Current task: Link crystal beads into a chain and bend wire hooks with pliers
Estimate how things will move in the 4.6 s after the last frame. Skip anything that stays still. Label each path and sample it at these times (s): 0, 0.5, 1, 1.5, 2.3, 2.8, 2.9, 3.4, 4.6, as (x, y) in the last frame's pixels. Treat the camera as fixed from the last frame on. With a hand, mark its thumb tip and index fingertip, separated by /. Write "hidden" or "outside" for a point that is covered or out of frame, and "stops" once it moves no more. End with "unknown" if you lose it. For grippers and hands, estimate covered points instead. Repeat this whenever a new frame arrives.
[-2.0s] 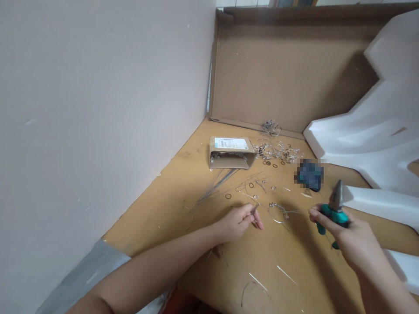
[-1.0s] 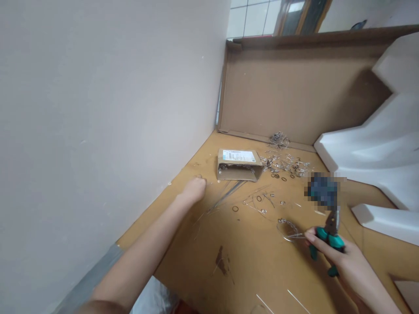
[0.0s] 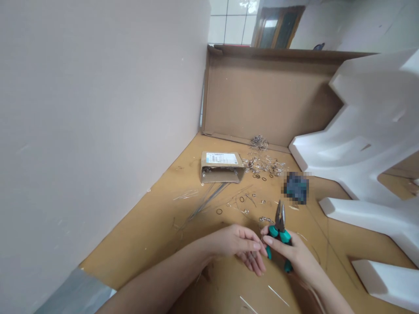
green-handled needle-nose pliers: (280, 232) (280, 235) (286, 241) (290, 233) (277, 251) (278, 253) (278, 252) (278, 251) (276, 249)
small bunch of thin silver wires: (261, 242) (259, 255) (261, 242) (257, 232) (262, 244) (261, 247) (261, 247) (259, 250) (197, 184)
left hand: (266, 245)/(267, 257) (266, 255)/(267, 259) (266, 251)/(264, 259) (259, 249)/(262, 250) (260, 258)/(267, 263) (260, 259)/(268, 263) (260, 258)/(268, 263) (259, 256)/(266, 260) (197, 191)/(198, 197)
right hand: (265, 236)/(264, 236) (262, 237)/(266, 241) (263, 246)/(267, 245) (286, 239)/(277, 231) (284, 272)/(265, 267) (282, 270)/(271, 271) (282, 270)/(273, 271) (278, 266)/(276, 273) (267, 255)/(269, 260)

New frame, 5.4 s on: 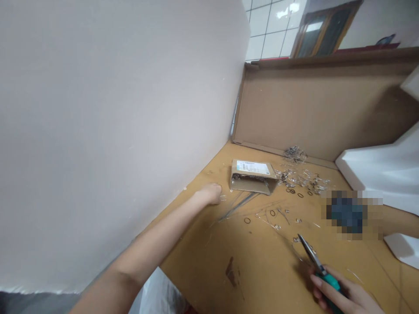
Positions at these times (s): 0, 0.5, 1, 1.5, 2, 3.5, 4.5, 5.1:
green-handled needle-nose pliers: hidden hidden hidden (326, 277) (325, 277) (296, 273) stops
bunch of long silver wires: hidden hidden hidden hidden (232, 203) (278, 172) (271, 205) (300, 226)
left hand: (221, 202)/(219, 196) (221, 203)/(220, 199) (214, 195)/(217, 194) (217, 197)/(220, 198) (229, 201)/(230, 205) (276, 197)/(270, 192) (274, 222)/(276, 219) (221, 203)/(224, 206)

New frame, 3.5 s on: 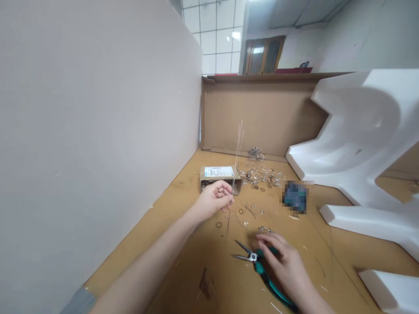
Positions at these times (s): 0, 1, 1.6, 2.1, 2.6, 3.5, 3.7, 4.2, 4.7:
bunch of long silver wires: (236, 174) (237, 206) (261, 219) (265, 205) (256, 221) (266, 215) (266, 216) (270, 223) (265, 221)
left hand: (236, 198)/(232, 194) (240, 222)/(242, 218) (193, 215)/(197, 217) (200, 205)/(202, 205) (252, 233)/(251, 229) (258, 234)/(254, 233) (261, 233)/(254, 232) (261, 259)/(257, 247) (251, 249)/(252, 239)
right hand: (259, 244)/(255, 240) (240, 229)/(237, 233) (255, 233)/(253, 233) (256, 233)/(252, 234) (251, 241)/(247, 243) (253, 240)/(250, 243) (254, 240)/(251, 244) (262, 235)/(259, 237) (253, 240)/(252, 246)

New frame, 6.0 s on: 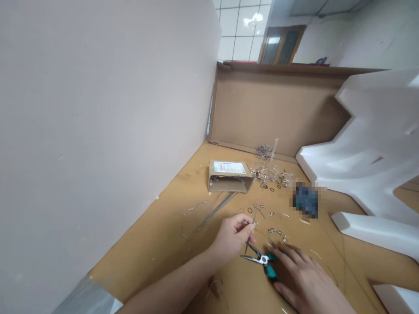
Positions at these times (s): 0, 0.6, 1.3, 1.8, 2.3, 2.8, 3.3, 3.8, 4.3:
green-handled needle-nose pliers: (271, 264) (275, 253) (287, 257) (289, 254) (281, 253) stops
bunch of long silver wires: (258, 205) (258, 208) (252, 211) (264, 223) (265, 242) (263, 240) (264, 243) stops
left hand: (257, 225)/(253, 229) (258, 226)/(253, 227) (256, 222)/(251, 224) (264, 237)/(259, 239) (269, 249)/(263, 250) (268, 248)/(262, 249) (269, 249)/(262, 250) (271, 248)/(262, 251) (272, 251)/(263, 253)
right hand: (276, 275)/(266, 251) (293, 274)/(277, 247) (309, 283)/(276, 266) (303, 280)/(288, 274) (297, 276)/(278, 268) (290, 273)/(283, 272) (282, 270)/(280, 267) (273, 257)/(275, 264) (282, 256)/(281, 261)

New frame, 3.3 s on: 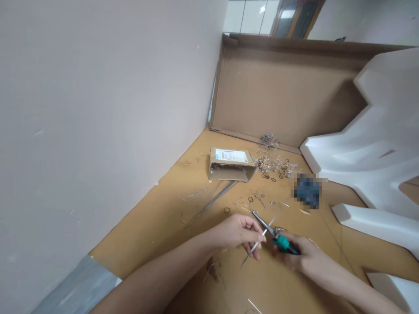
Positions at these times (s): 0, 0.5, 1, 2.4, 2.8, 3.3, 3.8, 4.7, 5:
green-handled needle-nose pliers: (281, 242) (280, 241) (283, 240) (266, 250) stops
bunch of long silver wires: (264, 232) (265, 231) (264, 234) (250, 211) (258, 214) (255, 205) (255, 212) (251, 221) (251, 220)
left hand: (270, 239)/(262, 239) (272, 238)/(262, 239) (272, 240)/(263, 241) (254, 208)/(251, 215) (264, 222)/(258, 226) (262, 219)/(262, 218) (255, 219)/(255, 223) (258, 216)/(255, 218) (259, 218)/(256, 221)
right hand: (281, 257)/(279, 254) (272, 244)/(273, 251) (280, 244)/(279, 248) (262, 256)/(260, 237) (260, 248)/(254, 243) (254, 226)/(251, 236) (250, 224)/(246, 230) (255, 236)/(249, 237) (281, 268)/(268, 231)

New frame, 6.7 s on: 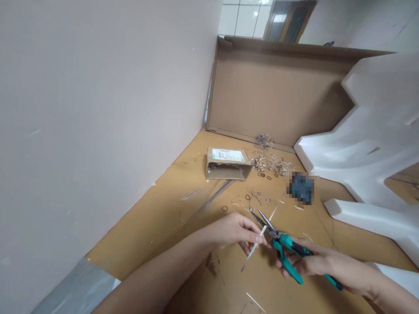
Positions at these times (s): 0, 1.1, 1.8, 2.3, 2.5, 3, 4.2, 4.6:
green-handled needle-nose pliers: (282, 242) (281, 242) (278, 237) (279, 231) (273, 236) (262, 248) (279, 234) (279, 234)
bunch of long silver wires: (260, 236) (256, 247) (254, 245) (256, 247) (249, 220) (248, 220) (253, 234) (256, 237)
left hand: (266, 241)/(267, 244) (267, 244)/(267, 248) (267, 241)/(262, 245) (265, 241)/(263, 243) (258, 216)/(255, 219) (255, 212)/(253, 217) (265, 232)/(262, 229) (264, 239)/(261, 239)
right hand: (302, 269)/(274, 254) (288, 265)/(280, 260) (272, 240)/(274, 247) (282, 237)/(280, 238) (278, 243)/(274, 244) (269, 252)/(261, 245) (250, 236)/(247, 244) (252, 236)/(249, 247)

